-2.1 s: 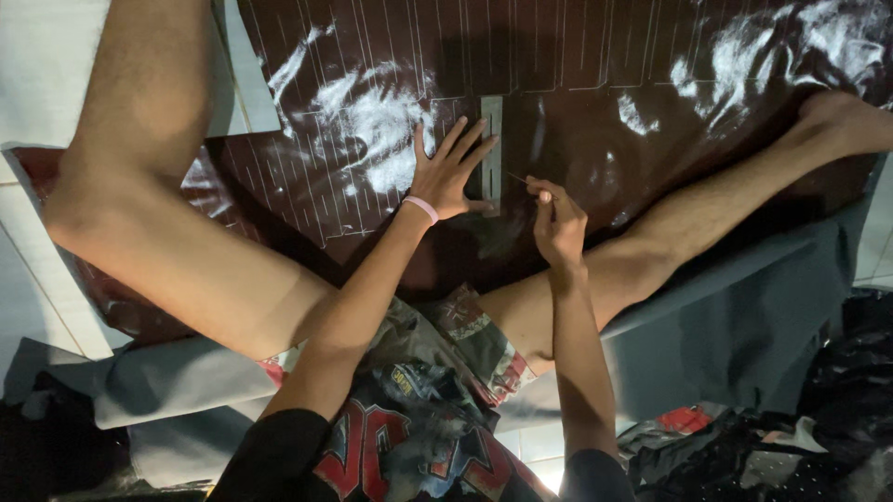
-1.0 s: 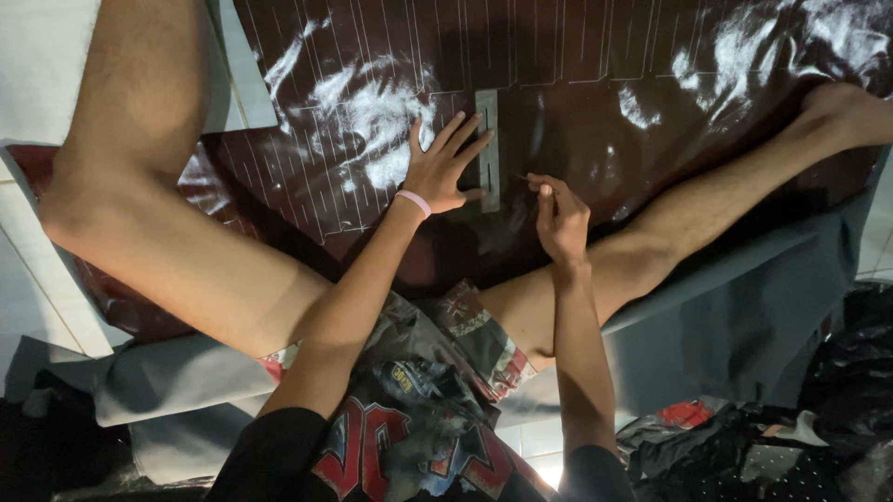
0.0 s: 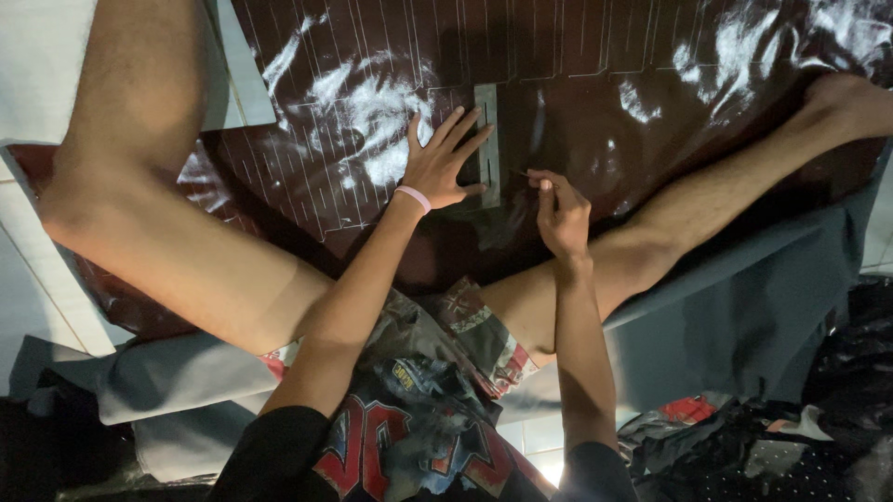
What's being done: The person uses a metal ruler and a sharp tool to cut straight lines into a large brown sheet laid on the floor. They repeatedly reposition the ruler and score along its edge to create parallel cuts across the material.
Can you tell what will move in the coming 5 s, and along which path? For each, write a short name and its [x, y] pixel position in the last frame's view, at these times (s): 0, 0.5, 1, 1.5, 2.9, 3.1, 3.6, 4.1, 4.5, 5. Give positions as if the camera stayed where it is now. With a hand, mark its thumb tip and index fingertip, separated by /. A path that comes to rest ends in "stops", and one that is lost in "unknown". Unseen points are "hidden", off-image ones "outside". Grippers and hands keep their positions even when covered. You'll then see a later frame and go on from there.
thin pointed scoring tool: [525, 173] [523, 175] [526, 171] [527, 168] [508, 112] [505, 205] [500, 217] [498, 218] [516, 164] [501, 154]
left hand: [488, 195]/[493, 124] [483, 197]/[491, 127] [485, 209]/[490, 128] [488, 190]/[493, 127] [479, 196]/[488, 133] [484, 204]/[490, 132] [488, 205]/[492, 127] [490, 204]/[494, 127] [486, 201]/[482, 110] [484, 197]/[484, 102]
right hand: [543, 177]/[537, 170] [544, 179]/[537, 172] [546, 176]/[538, 168] [549, 171]/[541, 164] [519, 126]/[511, 111] [519, 215]/[509, 205] [519, 233]/[505, 218] [517, 232]/[504, 217] [534, 172]/[523, 163] [515, 162]/[505, 155]

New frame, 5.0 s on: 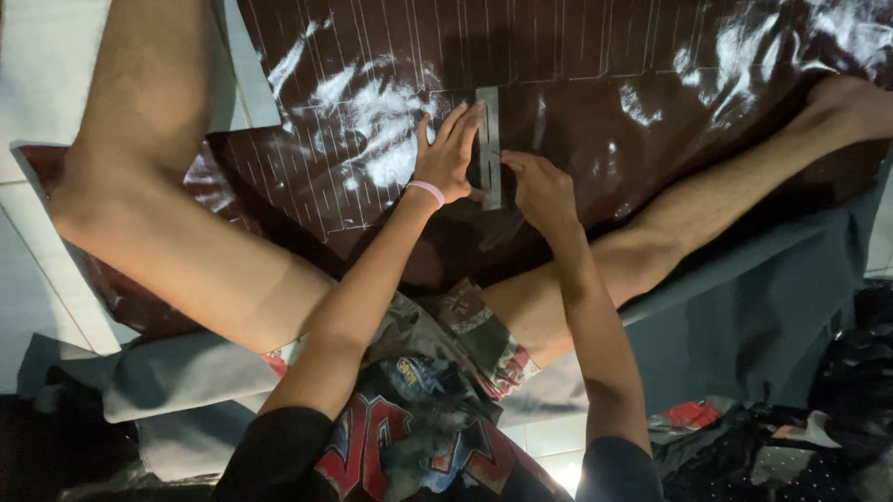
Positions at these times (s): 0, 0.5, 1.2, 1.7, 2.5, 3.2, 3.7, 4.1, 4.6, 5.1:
slotted metal ruler: [490, 148] [489, 148] [491, 150] [527, 151] [529, 137] [525, 126] [529, 148] [529, 147] [517, 144] [507, 146]
thin pointed scoring tool: [501, 155] [506, 171] [500, 202] [558, 161] [575, 192] [591, 193] [603, 194] [605, 186] [596, 180] [589, 179]
left hand: [485, 198]/[484, 103] [472, 192]/[482, 117] [489, 207]/[481, 116] [532, 193]/[532, 107] [301, 317]/[272, 309] [335, 335]/[286, 324] [218, 283]/[183, 309] [407, 167]/[393, 165] [502, 184]/[494, 101] [507, 192]/[505, 110]
right hand: [515, 163]/[505, 156] [518, 181]/[513, 172] [518, 204]/[503, 193] [549, 165]/[555, 155] [514, 166]/[537, 133] [519, 148]/[534, 117] [515, 205]/[534, 137] [514, 212]/[532, 133] [513, 205]/[523, 143] [508, 207]/[514, 151]

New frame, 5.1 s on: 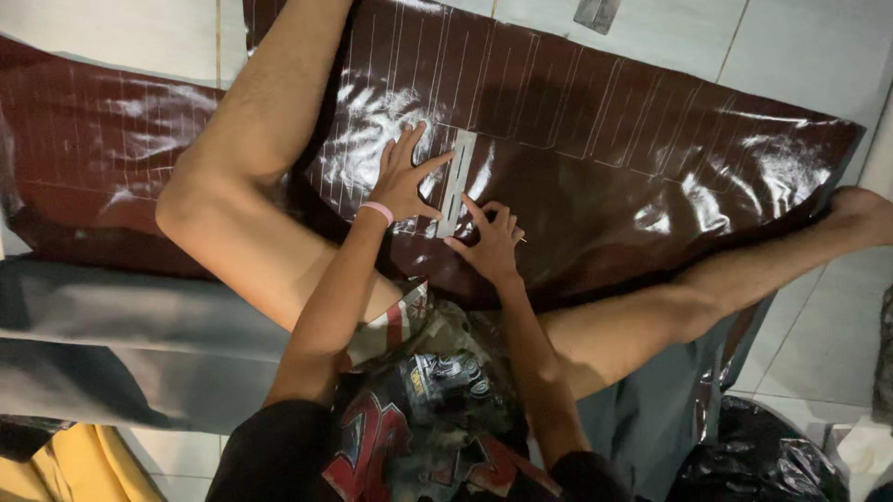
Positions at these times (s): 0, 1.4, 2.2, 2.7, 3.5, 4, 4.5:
thin pointed scoring tool: [519, 237] [520, 237] [519, 238] [506, 205] [483, 148] [445, 247] [466, 214]
right hand: [441, 239]/[461, 191] [437, 238]/[456, 190] [436, 239]/[455, 190] [484, 194]/[522, 166] [491, 162]/[485, 136] [457, 262]/[445, 253] [483, 224]/[468, 211]

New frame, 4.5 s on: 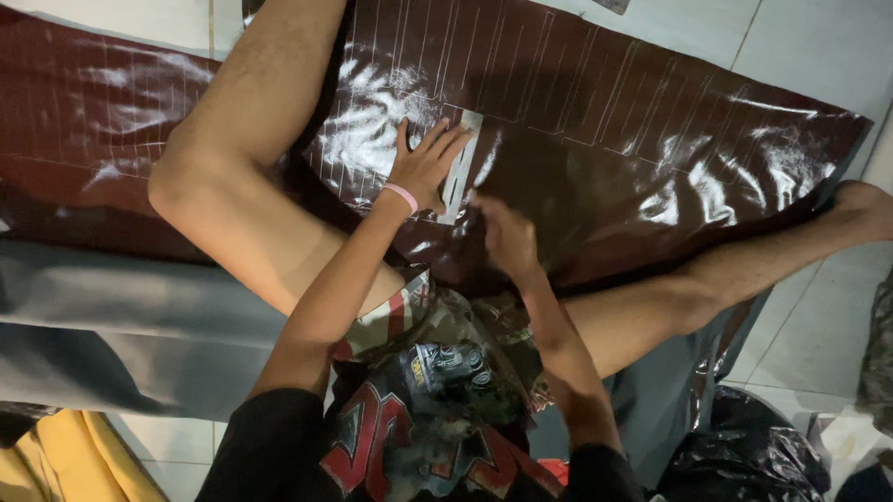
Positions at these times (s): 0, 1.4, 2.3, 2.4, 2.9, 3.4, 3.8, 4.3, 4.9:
slotted metal ruler: [460, 167] [459, 168] [479, 174] stops
thin pointed scoring tool: [473, 199] [463, 187] [501, 208] [535, 229] [535, 225] [553, 183] [527, 146] [501, 151] [469, 236]
left hand: [438, 217]/[469, 132] [438, 218]/[460, 129] [455, 224]/[491, 153] stops
right hand: [490, 210]/[475, 197] [477, 198]/[470, 192] [501, 214]/[505, 201] [478, 225]/[490, 194] [479, 226]/[494, 188] [555, 186]/[549, 174] [532, 158]/[526, 143] [513, 161]/[498, 147] [485, 250]/[471, 242]

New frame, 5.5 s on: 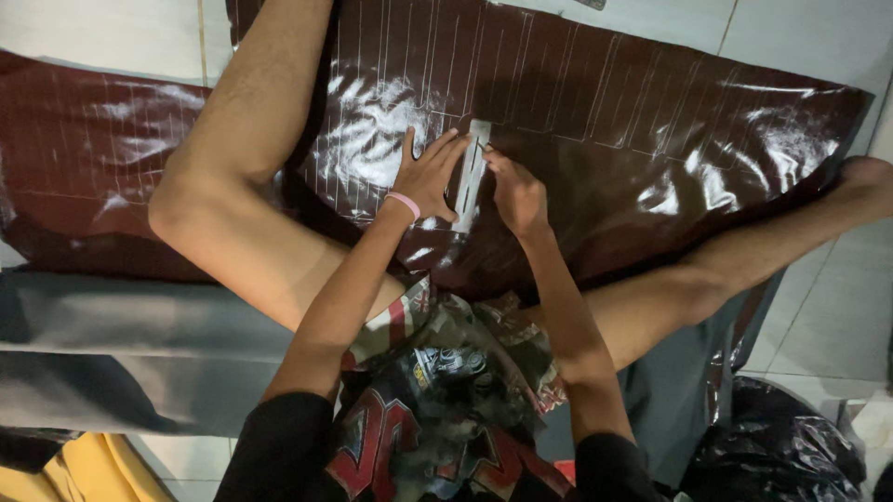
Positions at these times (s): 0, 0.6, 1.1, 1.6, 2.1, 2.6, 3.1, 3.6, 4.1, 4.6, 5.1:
slotted metal ruler: [470, 176] [471, 176] [471, 176] [491, 182] stops
thin pointed scoring tool: [487, 149] [485, 184] [468, 213] [522, 215] [528, 218] [524, 217] [523, 215] [524, 211] [531, 142] [522, 147] [483, 242]
left hand: [453, 227]/[469, 136] [453, 228]/[469, 138] [454, 227]/[469, 138] [469, 233]/[500, 163] stops
right hand: [496, 161]/[489, 153] [499, 195]/[490, 184] [482, 228]/[471, 221] [533, 221]/[526, 213] [540, 222]/[535, 218] [537, 222]/[532, 217] [538, 218]/[531, 214] [538, 215]/[531, 211] [538, 155]/[532, 143] [530, 165]/[526, 147] [498, 257]/[487, 245]

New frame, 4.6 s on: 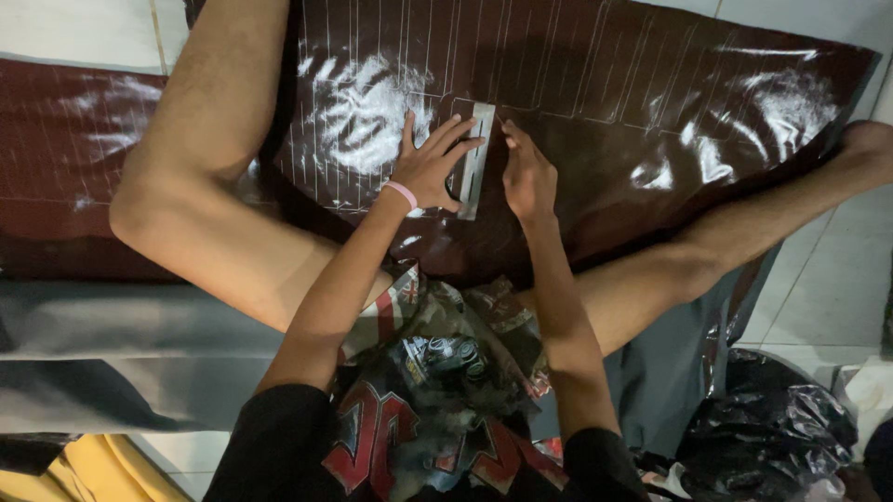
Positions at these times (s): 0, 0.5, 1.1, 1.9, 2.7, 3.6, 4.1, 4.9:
slotted metal ruler: [476, 162] [475, 161] [474, 160] [475, 161] [486, 162] [495, 162] stops
thin pointed scoring tool: [504, 124] [468, 226] [496, 136] [484, 181] [518, 187] [522, 199] [522, 198] [535, 151]
left hand: [457, 217]/[483, 139] [454, 214]/[481, 140] [457, 213]/[472, 118] [457, 214]/[471, 118] [466, 213]/[493, 140] [473, 218]/[505, 143] stops
right hand: [513, 142]/[508, 124] [485, 240]/[472, 229] [506, 149]/[500, 140] [496, 191]/[487, 181] [528, 196]/[525, 189] [539, 201]/[532, 196] [537, 201]/[531, 197] [547, 160]/[540, 148]

